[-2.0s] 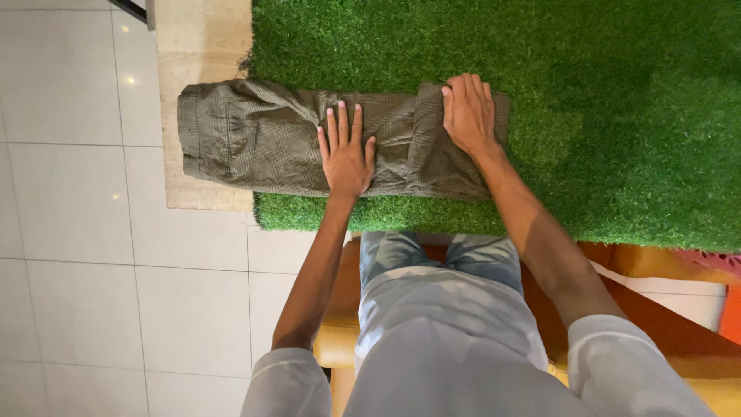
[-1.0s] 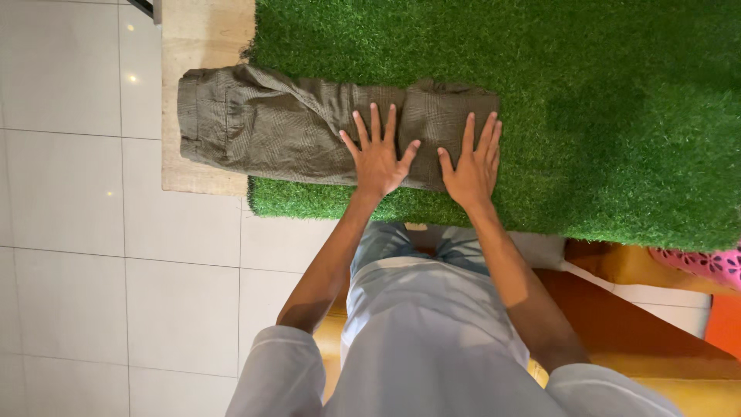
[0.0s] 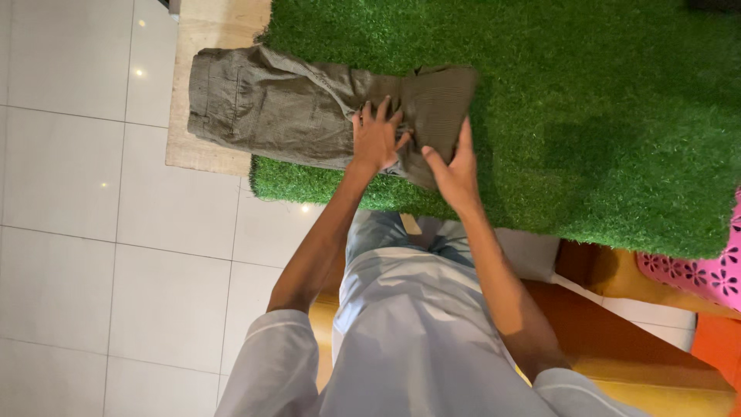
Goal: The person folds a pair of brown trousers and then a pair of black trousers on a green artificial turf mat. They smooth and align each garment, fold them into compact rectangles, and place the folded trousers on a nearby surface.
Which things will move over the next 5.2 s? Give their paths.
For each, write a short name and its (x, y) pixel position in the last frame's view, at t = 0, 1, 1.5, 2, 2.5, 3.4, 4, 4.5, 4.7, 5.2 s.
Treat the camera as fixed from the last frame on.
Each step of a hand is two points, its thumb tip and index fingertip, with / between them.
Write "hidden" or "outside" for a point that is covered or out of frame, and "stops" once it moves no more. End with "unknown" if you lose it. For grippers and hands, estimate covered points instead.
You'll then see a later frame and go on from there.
brown trousers: (333, 118) (295, 109) (303, 109) (300, 109) (304, 112) (314, 128) (327, 124) (336, 128) stops
left hand: (408, 137)/(398, 110) (347, 144)/(325, 142) (325, 148)/(346, 168) (328, 153)/(333, 159) (311, 154)/(295, 149) (322, 183)/(302, 175) (343, 200)/(347, 171) (345, 207)/(348, 172) (347, 212)/(350, 173) (344, 193)/(331, 160)
right hand: (426, 149)/(461, 106) (336, 96)/(345, 73) (360, 79)/(376, 75) (360, 78)/(376, 74) (377, 108)/(385, 119) (376, 123)/(387, 122) (416, 136)/(375, 131) (434, 147)/(378, 124) (433, 144)/(378, 123) (402, 142)/(375, 115)

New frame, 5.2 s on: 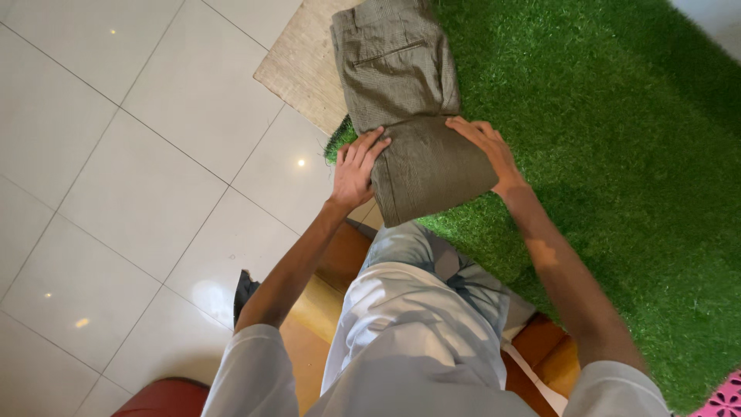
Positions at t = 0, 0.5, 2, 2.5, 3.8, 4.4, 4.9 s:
brown trousers: (408, 112) (415, 82) (431, 113) (428, 120) (417, 130) (417, 122) (421, 124)
left hand: (374, 176)/(384, 139) (378, 142)/(370, 125) (387, 109)/(366, 101) (381, 138)/(374, 139) (367, 126)/(370, 143) (388, 135)/(366, 130) (378, 127)/(374, 138)
right hand: (456, 161)/(449, 122) (460, 130)/(460, 132) (485, 74)/(487, 65) (507, 107)/(494, 115) (474, 119)/(467, 135) (474, 118)/(473, 129) (479, 135)/(487, 110)

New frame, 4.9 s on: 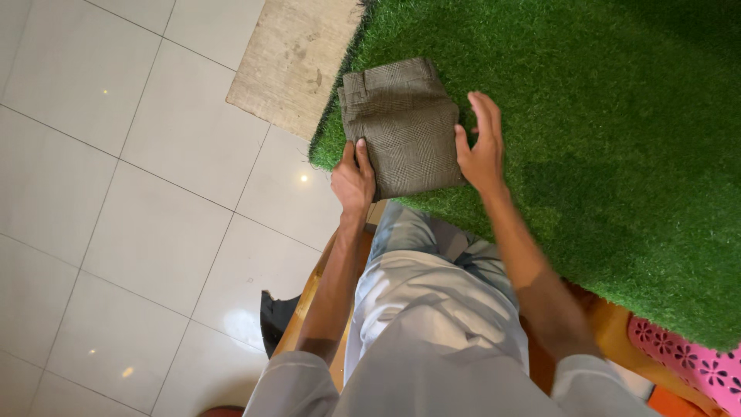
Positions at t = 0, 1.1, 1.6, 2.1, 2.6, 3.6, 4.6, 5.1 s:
brown trousers: (402, 130) (405, 139) (407, 86) (412, 132) (409, 131) (400, 129) stops
left hand: (361, 142)/(360, 153) (348, 176)/(364, 126) (359, 93)/(350, 107) (368, 138)/(361, 161) (373, 138)/(356, 150) (361, 116)/(350, 102) (339, 128)/(336, 125) (347, 130)/(333, 129)
right hand: (460, 129)/(462, 103) (464, 174)/(443, 120) (458, 93)/(452, 117) (465, 129)/(461, 138) (438, 100)/(453, 86) (432, 105)/(451, 88) (429, 112)/(452, 101) (430, 115)/(456, 103)

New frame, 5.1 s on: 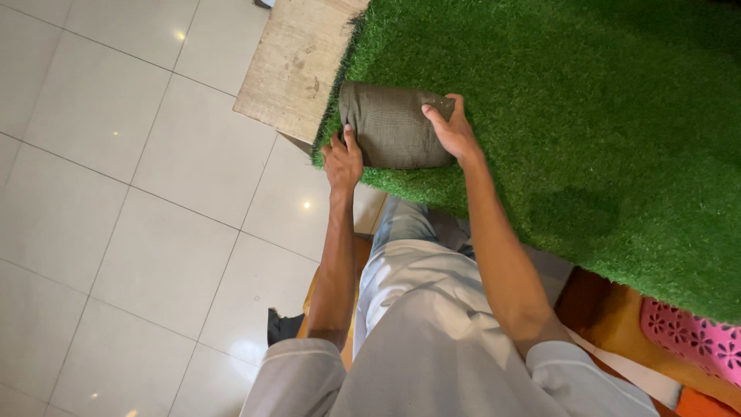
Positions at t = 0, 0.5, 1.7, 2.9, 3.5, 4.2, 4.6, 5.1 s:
brown trousers: (395, 125) (406, 134) (671, 188) outside outside outside outside outside
left hand: (348, 130)/(335, 132) (368, 131)/(349, 138) (627, 158)/(608, 137) outside outside (682, 67)/(671, 36) (671, 72)/(659, 43) outside
right hand: (424, 106)/(447, 95) (440, 129)/(459, 114) (735, 208)/outside outside outside outside outside outside

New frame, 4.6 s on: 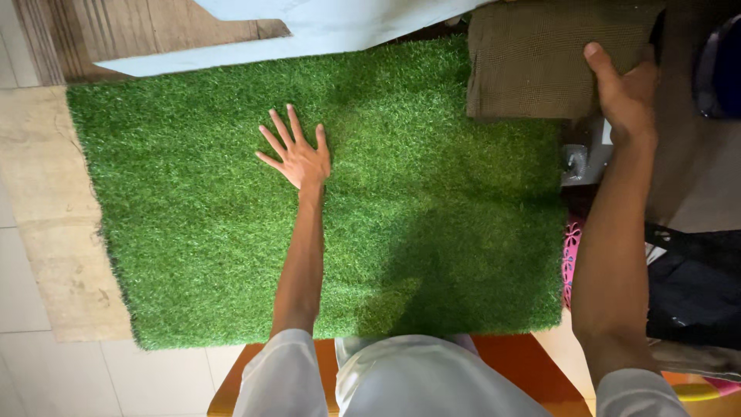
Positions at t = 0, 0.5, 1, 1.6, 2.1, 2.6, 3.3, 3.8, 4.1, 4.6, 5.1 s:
brown trousers: (556, 60) (542, 66) (537, 65) (536, 62) (550, 62) (554, 63) (532, 70) (484, 89) (381, 101) stops
left hand: (319, 126)/(289, 107) (428, 92)/(400, 72) (490, 63)/(458, 59) (494, 55)/(460, 50) (502, 68)/(468, 68) (511, 80)/(486, 77) (493, 88)/(462, 65) (440, 119)/(417, 92) (351, 125)/(335, 104) (338, 114)/(330, 99) (333, 102)/(327, 103)
right hand: (589, 52)/(629, 31) (586, 58)/(607, 60) (586, 65)/(600, 74) (602, 53)/(596, 54) (607, 80)/(635, 75) (587, 112)/(564, 111) (568, 99)/(568, 93) (515, 123)/(511, 108) (425, 135)/(421, 132) (433, 116)/(433, 124) (387, 143)/(405, 118)

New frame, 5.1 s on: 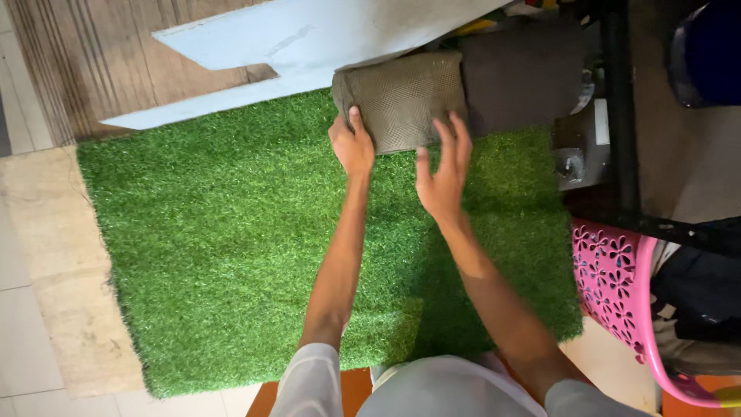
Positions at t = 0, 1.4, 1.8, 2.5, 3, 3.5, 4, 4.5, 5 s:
brown trousers: (401, 101) (411, 85) (398, 95) stops
black trousers: (702, 284) (702, 284) (702, 284) (702, 284) (702, 284) (702, 284) (708, 282) (701, 270) outside
left hand: (355, 107)/(347, 109) (411, 93)/(409, 58) (412, 137)/(401, 95) (394, 310)/(389, 272) (481, 386)/(483, 347) (629, 408)/(629, 367) (682, 385)/(690, 357) (697, 377)/(698, 357) (722, 403)/outside
right hand: (422, 145)/(439, 116) (427, 82)/(449, 47) (422, 138)/(446, 104) (423, 304)/(453, 280) (531, 409)/(566, 395) outside (709, 375)/(734, 370) (726, 344)/(735, 344) outside

